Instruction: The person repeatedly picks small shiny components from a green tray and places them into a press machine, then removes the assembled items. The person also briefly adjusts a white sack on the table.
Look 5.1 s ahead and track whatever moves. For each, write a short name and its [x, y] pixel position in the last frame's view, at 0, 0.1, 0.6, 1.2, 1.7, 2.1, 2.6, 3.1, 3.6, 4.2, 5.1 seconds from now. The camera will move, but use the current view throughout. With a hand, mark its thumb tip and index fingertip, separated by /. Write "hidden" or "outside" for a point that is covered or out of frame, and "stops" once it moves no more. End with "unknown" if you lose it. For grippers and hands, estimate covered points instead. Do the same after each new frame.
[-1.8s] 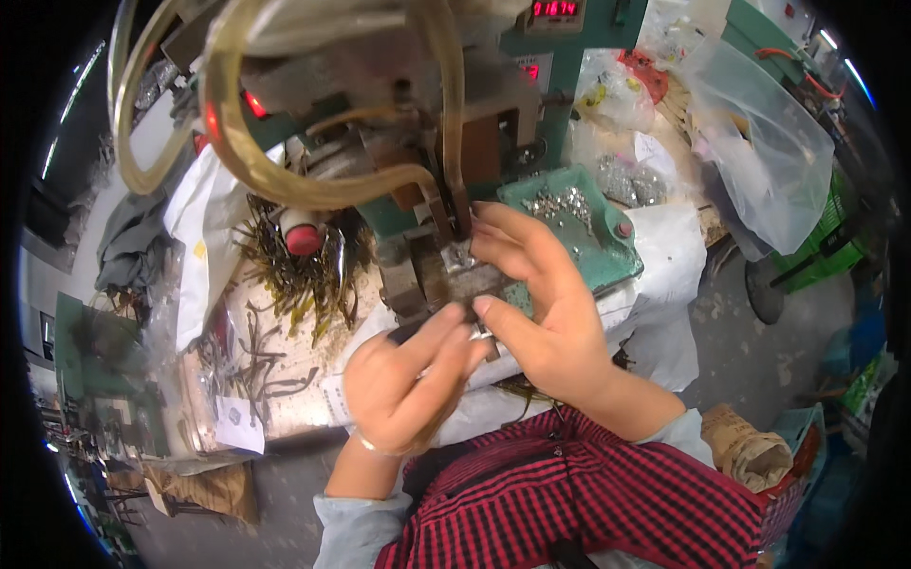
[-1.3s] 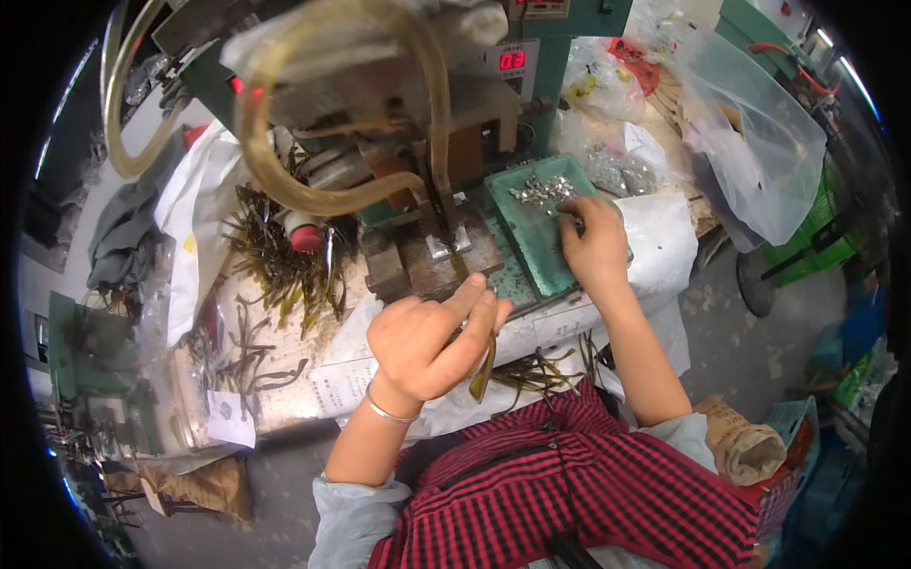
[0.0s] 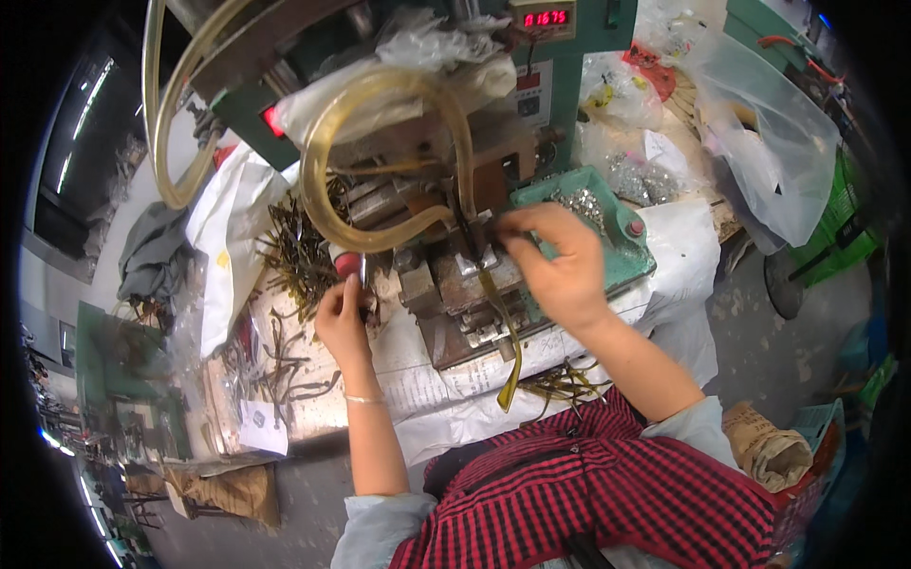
olive green strap: hidden [328, 291] [495, 349] [523, 340] [519, 339] [519, 339] [519, 339] hidden hidden hidden hidden
olive green strap: hidden hidden hidden hidden hidden hidden [311, 309] [536, 359] [517, 345] [512, 339] [512, 339]
left hand: [356, 283]/[355, 288] [357, 286]/[356, 292] [504, 329]/[499, 324] [493, 340]/[491, 327] [366, 280]/[352, 277] [327, 284]/[325, 272] [342, 292]/[342, 283] [529, 330]/[529, 330] [514, 313]/[516, 310] [317, 295]/[316, 292] [354, 292]/[366, 300]
right hand: [510, 242]/[504, 228] [502, 245]/[503, 223] [505, 281]/[507, 201] [589, 262]/[595, 254] [597, 248]/[590, 233] [602, 273]/[599, 260] [489, 250]/[504, 206] [589, 218]/[607, 174] [612, 248]/[612, 231] [603, 236]/[603, 231] [496, 251]/[512, 209]

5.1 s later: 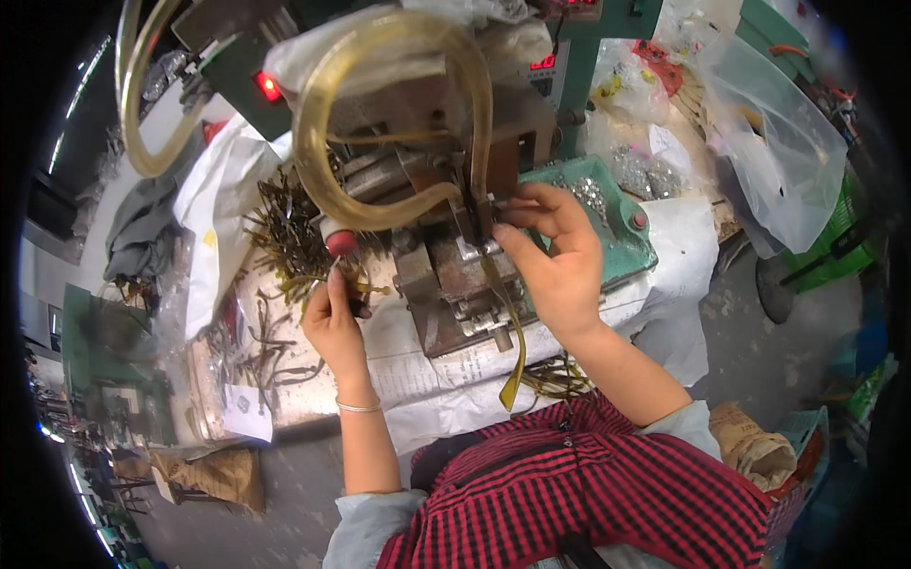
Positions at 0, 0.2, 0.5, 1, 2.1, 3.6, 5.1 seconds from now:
olive green strap: [325, 280] [330, 315] [520, 339] [525, 339] [531, 330] hidden hidden
olive green strap: hidden hidden hidden hidden [375, 347] [251, 290] [519, 341]
small dark tweezers: [364, 290] [368, 281] hidden hidden [366, 304] [339, 271] hidden
left hand: [341, 275]/[353, 284] [359, 290]/[339, 287] [509, 302]/[514, 303] [513, 317]/[518, 307] [332, 313]/[330, 307] [290, 278]/[288, 256] [511, 306]/[520, 299]
right hand: [495, 236]/[514, 192] [483, 243]/[503, 183] [532, 239]/[543, 164] [616, 251]/[621, 243] [548, 228]/[545, 214] [507, 204]/[501, 193] [604, 241]/[603, 226]

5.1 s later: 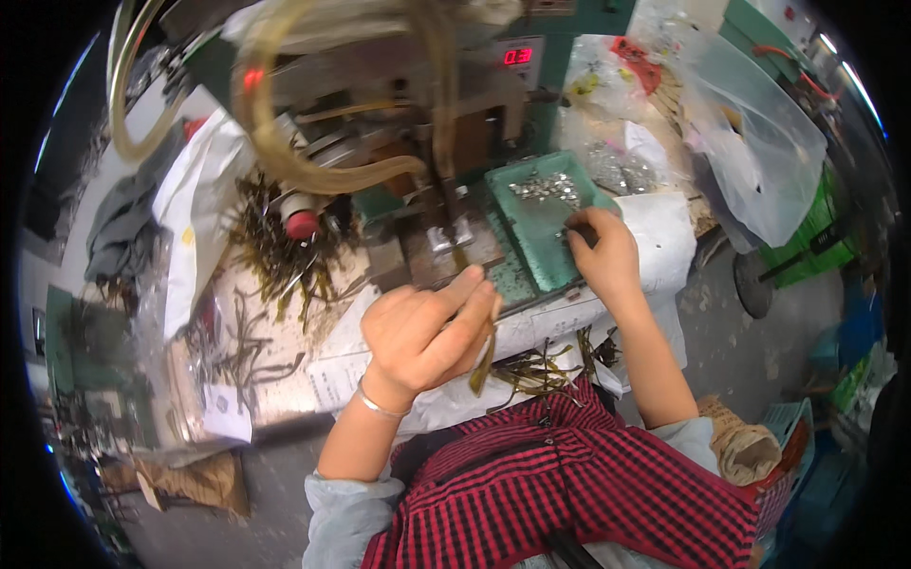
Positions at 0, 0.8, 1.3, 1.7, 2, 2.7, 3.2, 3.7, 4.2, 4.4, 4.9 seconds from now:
olive green strap: [491, 330] [486, 310] [486, 310] [486, 310] hidden hidden hidden hidden hidden hidden hidden
olive green strap: hidden hidden hidden [285, 289] [457, 317] [493, 327] [489, 318] [489, 318] [489, 318] hidden hidden
olive green strap: hidden hidden hidden hidden hidden hidden hidden hidden [284, 291] [342, 319] [491, 328]
small dark tweezers: hidden [281, 369] [291, 335] [314, 274] hidden hidden hidden hidden hidden [362, 268] hidden
left hand: [484, 297]/[492, 289] [243, 341]/[243, 333] [313, 277]/[312, 261] [286, 279]/[281, 263] [474, 318]/[466, 302] [493, 296]/[493, 287] [293, 269]/[279, 274] [283, 288]/[279, 284] [318, 272]/[316, 272] [366, 293]/[342, 292] [489, 289]/[492, 289]
right hand: [579, 235]/[578, 220] [578, 221]/[575, 212] [568, 240]/[563, 226] [455, 227]/[482, 171] [486, 240]/[482, 182] [572, 234]/[575, 223] [561, 213]/[559, 205] [606, 257]/[604, 245] [471, 223]/[488, 180] [459, 228]/[477, 171] [579, 205]/[581, 177]

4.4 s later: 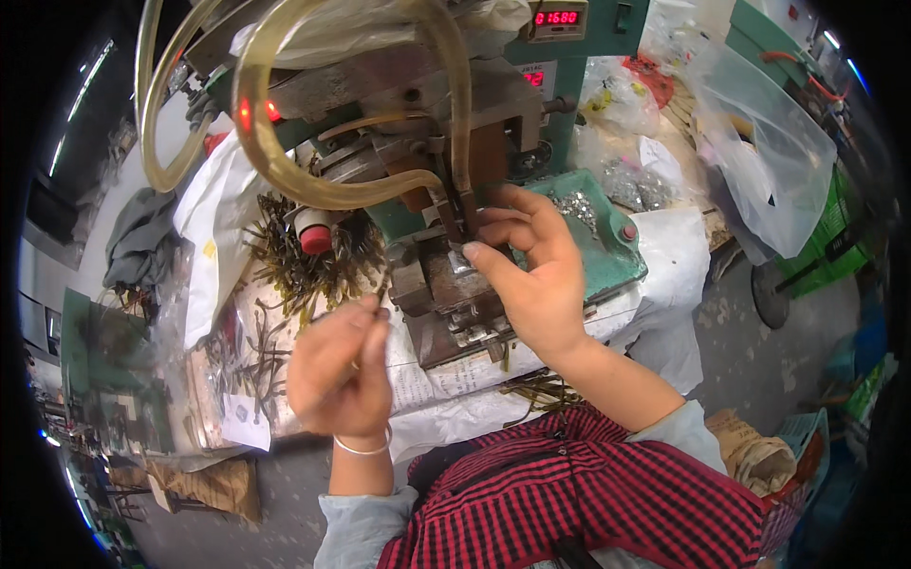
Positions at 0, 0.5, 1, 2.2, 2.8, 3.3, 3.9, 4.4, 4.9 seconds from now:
olive green strap: [363, 341] [505, 349] [504, 339] [504, 339] hidden hidden hidden hidden hidden
olive green strap: hidden hidden hidden [320, 275] [265, 298] [252, 292] [499, 346] [509, 342] [506, 335]
small dark tweezers: [382, 292] hidden hidden hidden hidden [340, 268] hidden hidden hidden
left hand: [386, 315]/[363, 315] [504, 310]/[507, 310] [433, 378]/[435, 365] [308, 267]/[309, 268] [340, 258]/[330, 252] [313, 251]/[306, 244] [503, 307]/[500, 302] [487, 343]/[490, 322] [356, 281]/[343, 282]
right hand: [475, 251]/[491, 195] [593, 223]/[594, 194] [574, 241]/[578, 238] [527, 248]/[537, 228] [467, 276]/[495, 194] [468, 253]/[488, 181] [608, 222]/[611, 195] [575, 249]/[578, 242] [568, 241]/[567, 229]

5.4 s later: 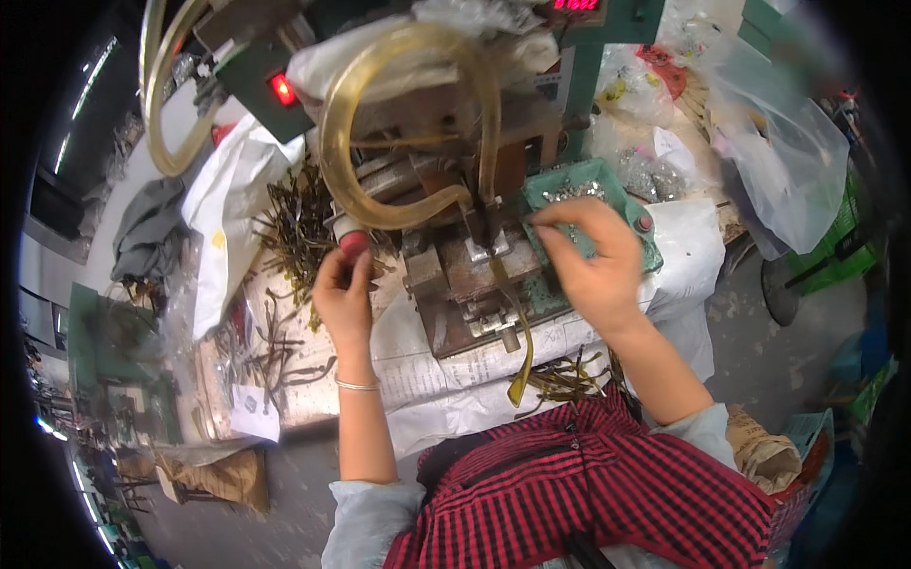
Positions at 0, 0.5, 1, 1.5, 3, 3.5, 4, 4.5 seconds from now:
olive green strap: hidden [382, 332] [526, 339] [534, 321] hidden hidden hidden hidden
olive green strap: hidden hidden hidden hidden [490, 320] [518, 344] [469, 345] [435, 345]
left hand: [366, 255]/[362, 252] [408, 326]/[390, 320] [529, 304]/[525, 302] [445, 364]/[444, 353] [502, 326]/[495, 312] [518, 302]/[520, 296] [327, 300]/[317, 290] [348, 303]/[344, 306]
right hand: [547, 231]/[542, 218] [497, 250]/[513, 185] [621, 216]/[630, 190] [602, 222]/[604, 216] [508, 280]/[514, 200] [601, 257]/[605, 247] [605, 229]/[602, 220] [650, 259]/[651, 250]

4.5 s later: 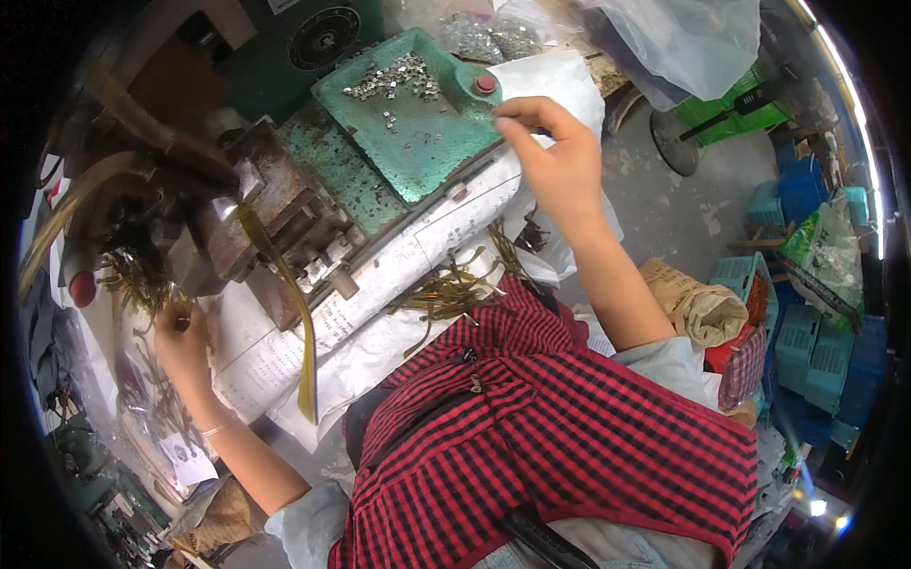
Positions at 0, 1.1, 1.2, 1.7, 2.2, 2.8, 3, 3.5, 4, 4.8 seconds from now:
olive green strap: hidden [300, 315] [304, 311] [298, 293] [298, 293] [298, 293] [298, 293] hidden hidden hidden
olive green strap: hidden hidden hidden hidden hidden [165, 300] [138, 365] [339, 290] [351, 269] [351, 269]
left hand: [198, 306]/[197, 311] [311, 256]/[295, 260] [319, 254]/[308, 255] [237, 389]/[224, 394] [195, 320]/[192, 317] [187, 291]/[176, 281] [144, 330]/[133, 323] [318, 240]/[301, 239] [298, 328]/[286, 314] [178, 265]/[175, 269]
right hand: [501, 125]/[499, 114] [402, 85]/[406, 24] [455, 99]/[454, 73] [452, 120]/[452, 110] [490, 128]/[488, 117] [269, 155]/[272, 104] [247, 173]/[253, 99] [451, 76]/[460, 29] [460, 111]/[465, 103] [457, 125]/[448, 109]

